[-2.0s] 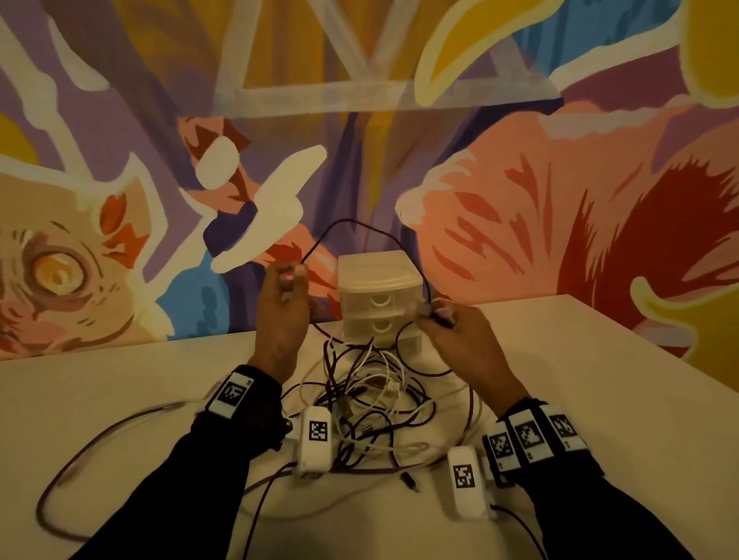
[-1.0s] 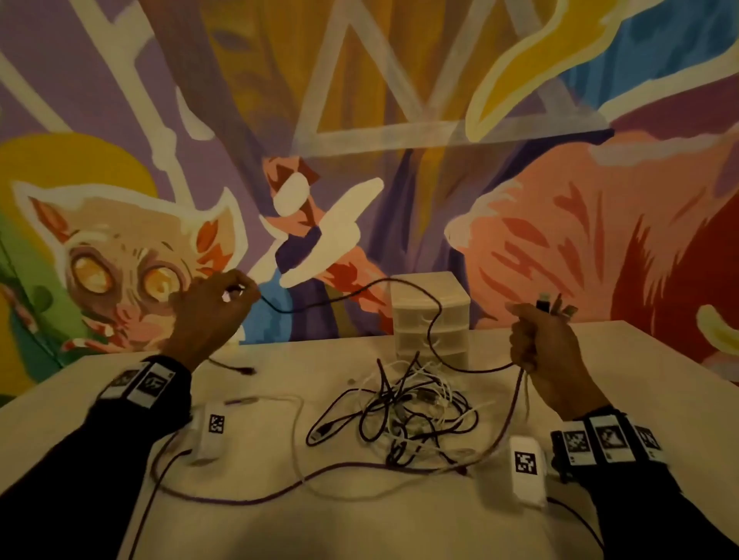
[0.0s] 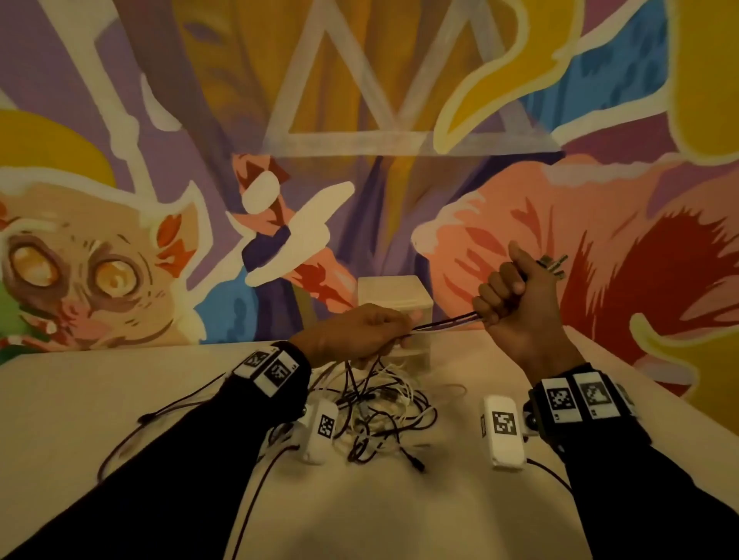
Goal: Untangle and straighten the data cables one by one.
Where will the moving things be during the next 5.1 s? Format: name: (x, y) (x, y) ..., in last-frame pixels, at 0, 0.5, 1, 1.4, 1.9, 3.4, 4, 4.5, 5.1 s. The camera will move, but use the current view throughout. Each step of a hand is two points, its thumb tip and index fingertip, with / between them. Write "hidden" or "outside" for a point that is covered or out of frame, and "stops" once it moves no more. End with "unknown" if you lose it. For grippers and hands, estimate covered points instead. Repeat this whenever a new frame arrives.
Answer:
bunch of data cables: (445, 323) (360, 366) (338, 439) (349, 440) (362, 418) (405, 414) (409, 413) (447, 364) (426, 434)
tangle of white and black cables: (381, 410) (381, 410) (381, 410) (381, 410) (372, 398) (381, 419) (390, 417) (387, 406) (383, 408)
thin black data cable: hidden hidden hidden (315, 417) (333, 323) (390, 355) (412, 354) (428, 340) (396, 347)
left hand: (416, 316)/(403, 347) (257, 348)/(209, 373) (238, 419)/(227, 420) (305, 416)/(305, 408) (303, 284)/(302, 280) (388, 356)/(391, 356) (404, 359)/(407, 367) (390, 357)/(385, 357) (383, 347)/(383, 343)
right hand: (507, 249)/(519, 290) (476, 314)/(490, 327) (441, 325)/(467, 354) (436, 327)/(457, 358) (434, 320)/(443, 349) (426, 334)/(420, 341) (429, 331)/(418, 350) (522, 298)/(517, 320) (394, 354)/(399, 361)

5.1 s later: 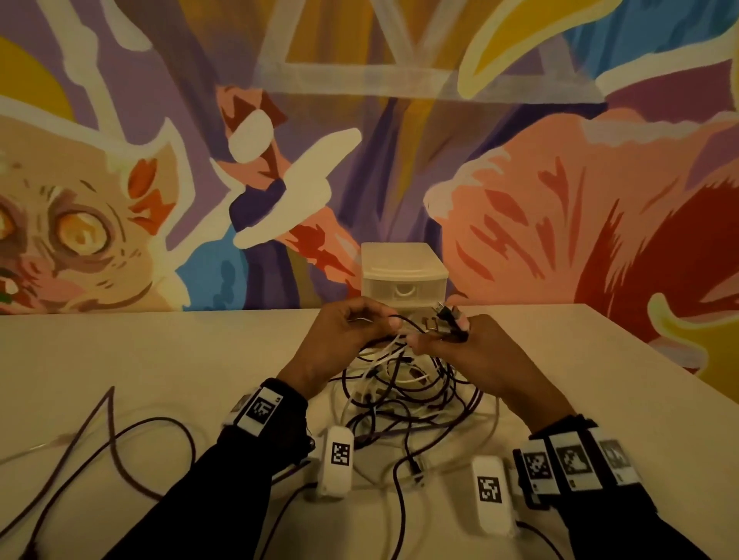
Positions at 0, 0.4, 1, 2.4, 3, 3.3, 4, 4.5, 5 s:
bunch of data cables: (445, 425) (453, 350) (451, 373) (448, 399) (447, 410) (448, 384) (447, 415) (454, 416) (457, 423)
tangle of white and black cables: (393, 393) (397, 373) (399, 367) (398, 363) (408, 380) (403, 376) (401, 380) (408, 381) (406, 376)
thin black data cable: (410, 323) (468, 273) (443, 259) (418, 253) (440, 285) (468, 282) (451, 282) (460, 280) (465, 206)
left hand: (394, 323)/(393, 317) (401, 345)/(396, 336) (430, 307)/(430, 300) (373, 259)/(379, 256) (428, 298)/(434, 330) (434, 301)/(441, 325) (432, 320)/(429, 323) (430, 319)/(427, 320) (415, 300)/(412, 306)
right hand: (409, 332)/(414, 339) (532, 249)/(527, 249) (496, 260)/(481, 269) (481, 281)/(481, 290) (470, 272)/(450, 301) (507, 263)/(505, 266) (448, 293)/(447, 296) (448, 288)/(448, 296) (448, 299)/(454, 311)

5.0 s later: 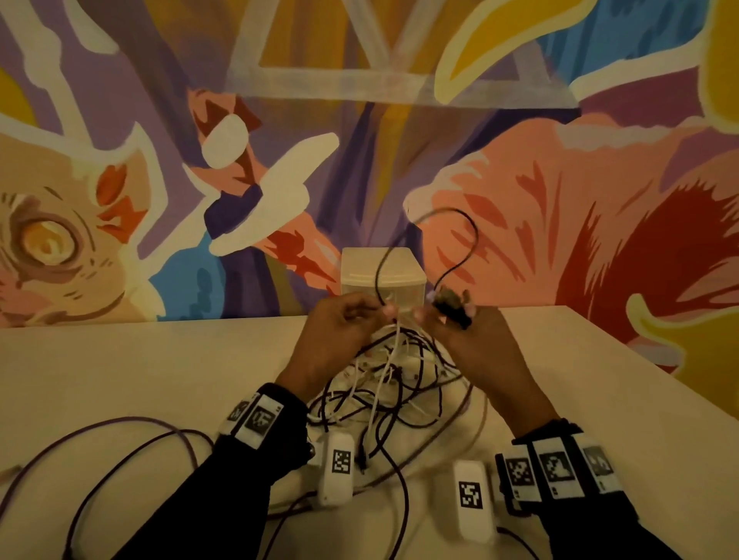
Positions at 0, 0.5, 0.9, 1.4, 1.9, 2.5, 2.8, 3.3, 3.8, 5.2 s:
bunch of data cables: (433, 433) (454, 459) (444, 451) (431, 448) (440, 403) (450, 399) (451, 405) (441, 443) (439, 429) (374, 339)
tangle of white and black cables: (381, 387) (361, 365) (357, 378) (364, 385) (387, 390) (366, 397) stops
thin black data cable: (439, 211) (348, 232) (314, 274) (337, 245) (438, 198) (467, 285) (452, 289) (403, 325) (369, 219) hidden
left hand: (390, 307)/(388, 313) (306, 255)/(311, 259) (272, 233)/(276, 236) (366, 256)/(368, 264) (410, 323)/(420, 328) (432, 337)/(435, 309) (443, 330)/(436, 327) (367, 285)/(365, 296) (315, 257)/(308, 272) (237, 308)/(181, 356)
right hand: (423, 306)/(430, 318) (425, 347)/(439, 365) (402, 362)/(417, 365) (377, 336)/(376, 323) (478, 271)/(479, 282) (493, 267)/(495, 274) (476, 273)/(473, 280) (399, 355)/(418, 363) (457, 316)/(486, 328) (539, 266)/(563, 281)

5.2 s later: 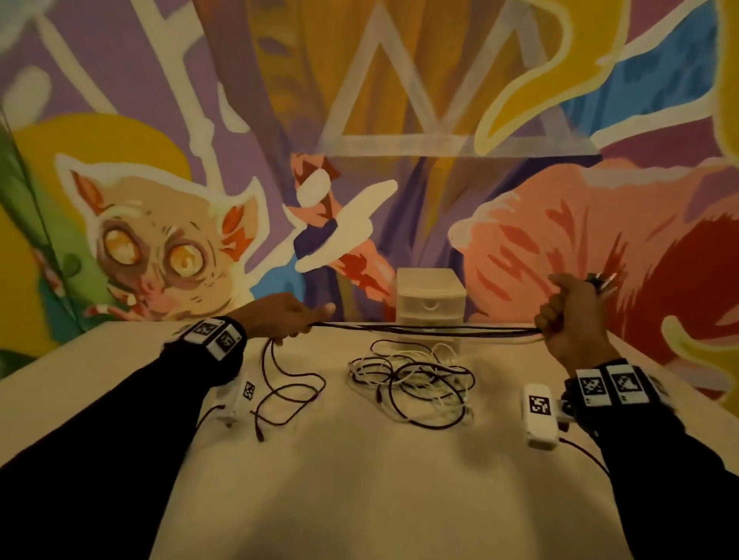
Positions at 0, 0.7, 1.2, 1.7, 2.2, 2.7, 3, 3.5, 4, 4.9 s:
bunch of data cables: (427, 330) (397, 405) (425, 418) (435, 414) (433, 410) (439, 407) (438, 405) (464, 360) (465, 381) (459, 381)
tangle of white and black cables: (412, 383) (412, 383) (412, 383) (412, 383) (412, 383) (412, 383) (412, 383) (435, 382) (428, 366) (426, 371)
thick black data cable: (427, 398) (427, 398) (427, 398) (433, 340) (423, 321) (433, 340) (448, 340) (481, 324) (468, 334) (475, 305)
left hand: (336, 305)/(299, 335) (314, 366)/(322, 347) (404, 363)/(407, 363) (413, 334)/(411, 329) (412, 313)/(419, 309) (436, 322)/(447, 337) (444, 331)/(448, 356) (439, 330)/(442, 349) (422, 321)/(424, 323) (425, 333)/(420, 344)
right hand: (551, 283)/(568, 293) (477, 307)/(504, 336) (479, 322)/(499, 354) (479, 326)/(498, 353) (433, 332)/(433, 334) (452, 322)/(450, 334) (461, 317)/(465, 336) (556, 300)/(543, 309) (545, 293)/(563, 310) (532, 299)/(537, 303)

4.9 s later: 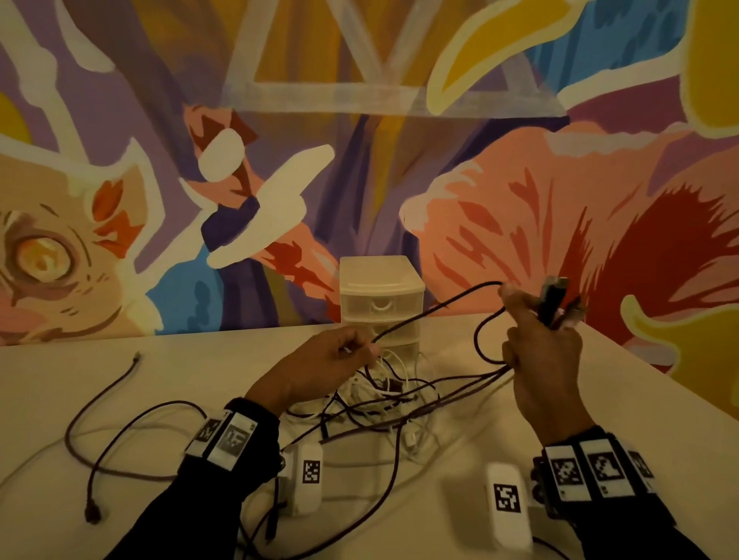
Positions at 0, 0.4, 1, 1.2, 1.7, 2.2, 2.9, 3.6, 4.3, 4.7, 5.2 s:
bunch of data cables: (421, 408) (423, 446) (426, 426) (421, 445) (414, 452) (413, 439) (437, 413) (421, 457) (430, 418) (422, 437) (406, 406)
tangle of white and black cables: (379, 393) (383, 401) (387, 405) (379, 394) (347, 371) (368, 390) (368, 412) (381, 408) (385, 408) (353, 418) (353, 418)
thick black data cable: (439, 306) (408, 338) (422, 301) (396, 277) (331, 285) (386, 296) (452, 288) (394, 300) (442, 274) (428, 292) (290, 501)
left hand: (375, 346)/(370, 360) (404, 350)/(398, 354) (398, 357)/(393, 352) (381, 324)/(376, 314) (296, 256)/(297, 251) (388, 305)/(381, 297) (385, 367)/(384, 362) (393, 350)/(390, 345) (411, 334)/(406, 318) (398, 300)/(394, 293) (127, 312)/(122, 294)
right hand: (510, 294)/(516, 299) (424, 323)/(424, 346) (440, 317)/(447, 345) (409, 353)/(413, 360) (384, 400)/(393, 393) (402, 338)/(408, 340) (493, 295)/(498, 313) (414, 335)/(424, 348) (478, 297)/(462, 307) (458, 301)/(463, 332) (540, 281)/(550, 329)

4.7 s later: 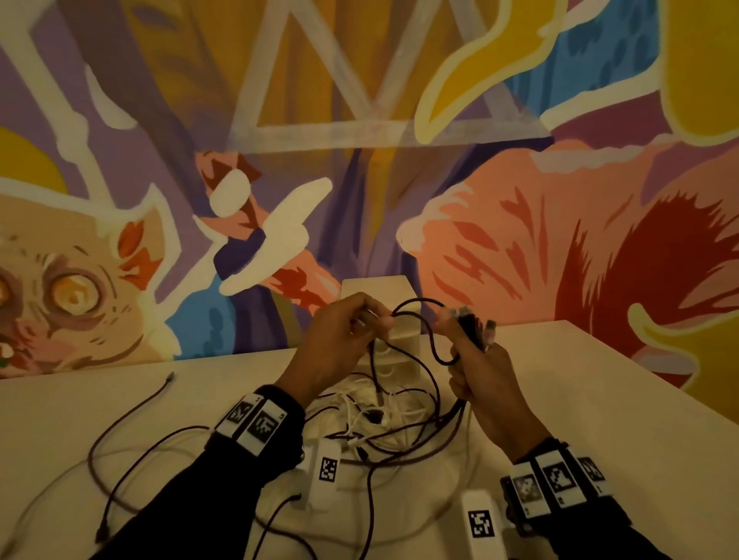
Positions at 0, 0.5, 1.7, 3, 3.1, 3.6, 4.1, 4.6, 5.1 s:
bunch of data cables: (416, 450) (400, 420) (406, 347) (330, 344) (328, 339) (265, 361) (353, 403) (313, 440) (308, 512)
thick black data cable: (416, 312) (291, 511) hidden hidden hidden hidden hidden hidden hidden
left hand: (389, 320)/(386, 314) (148, 340)/(143, 325) (280, 350)/(271, 366) (306, 351)/(308, 358) (306, 349)/(309, 349) (73, 313)/(54, 298) (397, 429)/(393, 405) (218, 426)/(181, 474) (286, 414)/(276, 408)
right hand: (446, 318)/(452, 347) (521, 297)/(532, 342) (593, 297)/(593, 346) (333, 372)/(343, 341) (342, 359)/(348, 359) (351, 291)/(372, 282) (391, 277)/(405, 330) (452, 331)/(467, 375) (398, 335)/(437, 373)

